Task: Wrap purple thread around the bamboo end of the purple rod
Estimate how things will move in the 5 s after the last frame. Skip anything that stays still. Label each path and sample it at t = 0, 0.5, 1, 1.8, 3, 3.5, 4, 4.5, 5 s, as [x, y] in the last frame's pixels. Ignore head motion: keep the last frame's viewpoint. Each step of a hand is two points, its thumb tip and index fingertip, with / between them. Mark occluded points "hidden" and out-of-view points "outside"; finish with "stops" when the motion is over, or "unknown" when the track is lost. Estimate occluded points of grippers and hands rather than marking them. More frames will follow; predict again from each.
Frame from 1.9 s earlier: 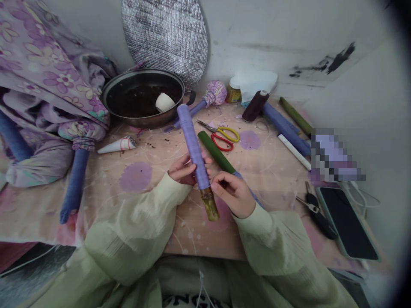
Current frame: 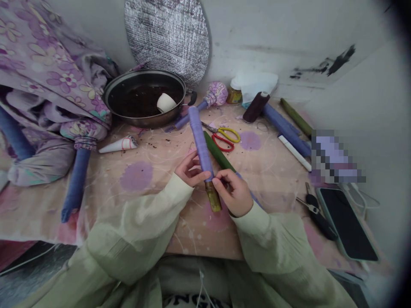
bamboo rod wrapped in purple thread: [204, 157] [203, 159] [202, 159] [202, 155] [202, 159] [195, 152] [200, 160] stops
left hand: [211, 174]/[202, 149] [207, 171]/[202, 150] [205, 174]/[203, 152] [210, 181]/[206, 154] [205, 183]/[208, 161] [210, 185]/[209, 154] [208, 173]/[207, 156] [205, 174]/[209, 157] [204, 176]/[205, 154]

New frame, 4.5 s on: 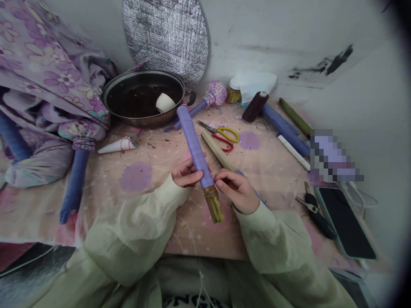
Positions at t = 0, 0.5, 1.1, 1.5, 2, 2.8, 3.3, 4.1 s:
left hand: [204, 174]/[208, 157] [203, 176]/[204, 154] [205, 168]/[195, 153] [206, 170]/[196, 152] [204, 168]/[199, 154] [205, 172]/[207, 157] [206, 169]/[202, 157] [203, 169]/[204, 158]
right hand: [216, 182]/[215, 186] [217, 183]/[216, 188] [213, 182]/[216, 189] [214, 185]/[215, 189] [212, 184]/[215, 188] [212, 189]/[206, 196] [211, 185]/[212, 190] [213, 183]/[213, 188]

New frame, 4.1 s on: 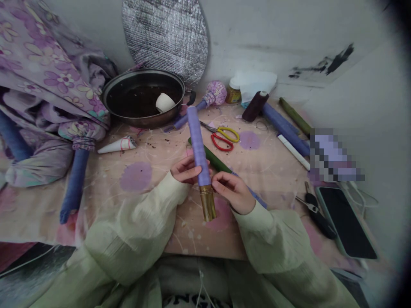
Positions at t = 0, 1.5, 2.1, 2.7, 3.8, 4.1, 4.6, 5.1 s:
left hand: [202, 168]/[204, 158] [206, 167]/[203, 164] [202, 165]/[204, 155] [203, 169]/[206, 155] [208, 173]/[201, 149] [205, 171]/[198, 148] [203, 172]/[203, 156] [201, 171]/[204, 154]

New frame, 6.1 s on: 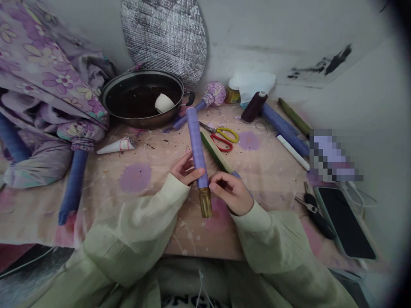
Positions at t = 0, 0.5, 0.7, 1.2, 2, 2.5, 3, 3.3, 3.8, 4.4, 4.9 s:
left hand: [204, 170]/[195, 150] [202, 169]/[201, 155] [201, 168]/[202, 155] [199, 168]/[203, 153] [209, 186]/[203, 148] [209, 183]/[202, 149] [207, 174]/[204, 157] [205, 173]/[204, 159] [200, 176]/[203, 153] [206, 172]/[202, 156] [204, 170]/[203, 155]
right hand: [210, 184]/[212, 188] [213, 182]/[214, 185] [213, 182]/[213, 185] [212, 182]/[208, 190] [214, 180]/[208, 180] [211, 182]/[209, 180] [212, 184]/[214, 189] [212, 183]/[214, 188] [215, 183]/[215, 188] [208, 184]/[204, 189] [212, 183]/[215, 187]

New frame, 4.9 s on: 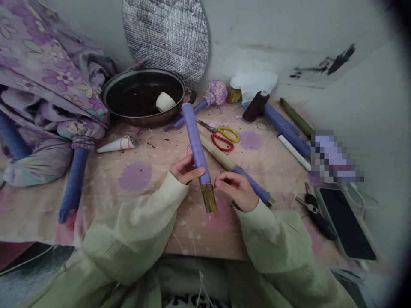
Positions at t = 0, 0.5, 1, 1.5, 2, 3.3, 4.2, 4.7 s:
left hand: [206, 170]/[205, 154] [204, 171]/[205, 154] [204, 172]/[205, 155] [203, 174]/[209, 158] [212, 176]/[210, 168] [202, 173]/[209, 163] [208, 168]/[207, 159] [204, 165]/[205, 156]
right hand: [214, 182]/[216, 186] [217, 179]/[217, 183] [215, 181]/[214, 185] [215, 185]/[207, 196] [209, 185]/[209, 188] [212, 187]/[204, 190] [210, 184]/[210, 186] [213, 182]/[215, 187]

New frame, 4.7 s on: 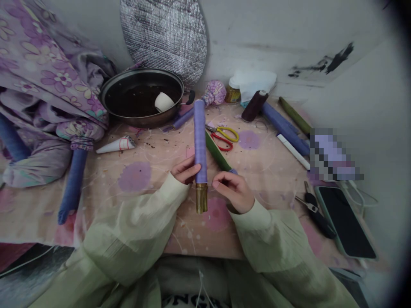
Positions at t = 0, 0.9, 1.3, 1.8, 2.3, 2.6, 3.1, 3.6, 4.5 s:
bamboo rod wrapped in purple thread: [200, 156] [200, 157] [202, 158] [216, 157] [210, 154] [209, 155] [197, 151] [175, 137] [116, 116]
green bamboo piece with blue-purple thread: [229, 169] [229, 169] [229, 169] [229, 169] [229, 169] [229, 169] [229, 160] [233, 152] hidden
left hand: [202, 164]/[204, 155] [201, 166]/[206, 158] [203, 170]/[209, 159] [210, 183]/[212, 160] [214, 187]/[210, 161] [214, 191]/[211, 163] [206, 177]/[204, 158] [183, 156]/[185, 141] [132, 122]/[128, 121]
right hand: [211, 182]/[214, 186] [211, 182]/[213, 186] [214, 183]/[206, 189] [213, 182]/[210, 188] [210, 185]/[211, 187] [209, 185]/[212, 188] [225, 176]/[232, 159] [246, 172]/[249, 159] unknown

